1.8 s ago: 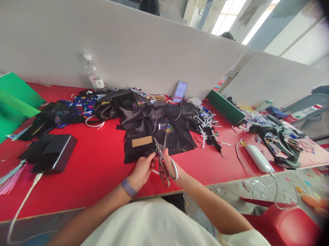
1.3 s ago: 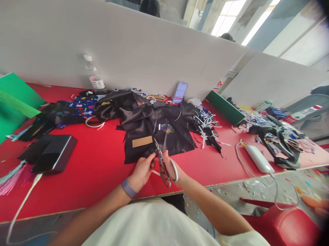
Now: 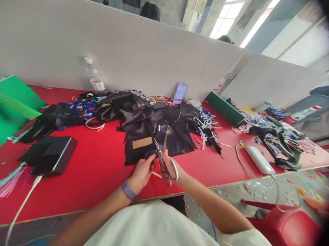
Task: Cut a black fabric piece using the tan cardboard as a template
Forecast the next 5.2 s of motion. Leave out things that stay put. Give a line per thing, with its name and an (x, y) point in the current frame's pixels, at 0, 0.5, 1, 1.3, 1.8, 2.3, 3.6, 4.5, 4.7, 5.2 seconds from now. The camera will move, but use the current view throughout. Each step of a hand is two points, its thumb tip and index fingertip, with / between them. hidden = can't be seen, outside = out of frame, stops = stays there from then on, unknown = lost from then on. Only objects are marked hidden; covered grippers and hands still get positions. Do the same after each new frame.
right hand: (165, 149)/(160, 165) (164, 146)/(160, 165) (164, 147)/(159, 163) (165, 146)/(160, 164) (165, 145)/(159, 163) (164, 145)/(159, 163) (164, 142)/(158, 158) (164, 141)/(157, 156) stops

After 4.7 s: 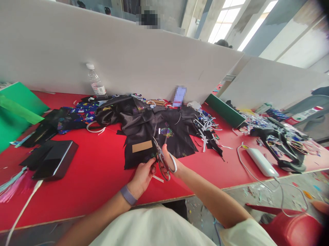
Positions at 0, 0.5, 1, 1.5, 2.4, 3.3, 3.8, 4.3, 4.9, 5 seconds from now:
metal scissors with white handles: (161, 159) (161, 158) (161, 157) (160, 156) (161, 155) (167, 162) (168, 138) (162, 133) (158, 151) (160, 150)
small white scrap strip: (158, 179) (158, 179) (158, 179) (158, 179) (158, 179) (158, 179) (158, 179) (158, 179) (164, 169) (165, 168)
left hand: (156, 159)/(153, 165) (156, 159)/(154, 165) (156, 159)/(154, 165) (157, 159)/(154, 165) (157, 158)/(154, 164) (157, 158)/(154, 163) (155, 158)/(155, 161) (156, 161)/(161, 164) (142, 142)/(144, 154) (144, 143)/(146, 156)
right hand: (164, 143)/(158, 160) (164, 142)/(158, 159) (164, 143)/(159, 159) (163, 142)/(158, 158) (162, 141)/(159, 157) (169, 149)/(162, 164) (170, 144)/(171, 140) (165, 139)/(165, 132) (151, 162)/(155, 155) (155, 161)/(157, 155)

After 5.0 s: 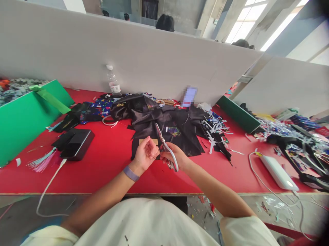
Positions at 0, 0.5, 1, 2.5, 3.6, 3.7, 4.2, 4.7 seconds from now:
metal scissors with white handles: (165, 146) (213, 129) (166, 130) hidden (159, 130) (158, 130) (149, 131) (149, 132)
black satin fabric with colorful prints: (165, 130) (165, 130) (166, 129) (172, 139) (171, 143) (172, 143) (172, 139) (173, 138)
tan cardboard rectangle: (154, 141) (154, 141) (153, 142) hidden (148, 137) stops
left hand: (151, 136)/(151, 148) (151, 144)/(151, 146) (156, 144)/(151, 134) (152, 142)/(153, 131) (136, 134)/(135, 135) (138, 133)/(135, 135) (142, 136)/(140, 136) (145, 134)/(144, 135)
right hand: (159, 155)/(162, 150) (215, 135)/(215, 131) (172, 134)/(168, 127) unknown

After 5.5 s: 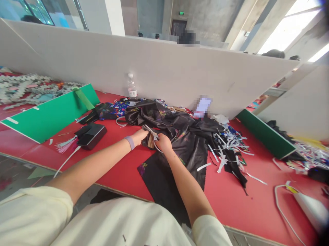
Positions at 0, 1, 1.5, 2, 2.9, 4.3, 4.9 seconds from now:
metal scissors with white handles: (154, 136) (155, 137) (163, 134) (170, 132) (165, 165) (161, 163) (160, 163)
right hand: (155, 141)/(156, 138) (155, 142)/(157, 138) (158, 136)/(159, 135) (165, 131)/(164, 132) (169, 153)/(159, 169) (166, 151)/(154, 166) (165, 150)/(155, 165)

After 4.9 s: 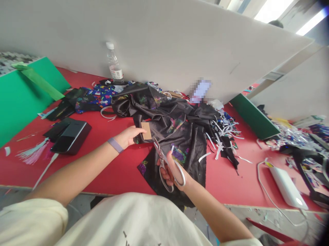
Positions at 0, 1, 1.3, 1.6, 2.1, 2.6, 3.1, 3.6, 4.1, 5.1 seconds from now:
metal scissors with white handles: (164, 162) (162, 159) (162, 158) (161, 155) (161, 153) (161, 154) (162, 153) (163, 153) stops
right hand: (169, 149)/(159, 164) (168, 148)/(157, 162) (167, 147)/(155, 162) (167, 144)/(155, 159) (166, 143)/(155, 157) (168, 143)/(157, 158) (168, 143)/(156, 157) (169, 143)/(157, 158) stops

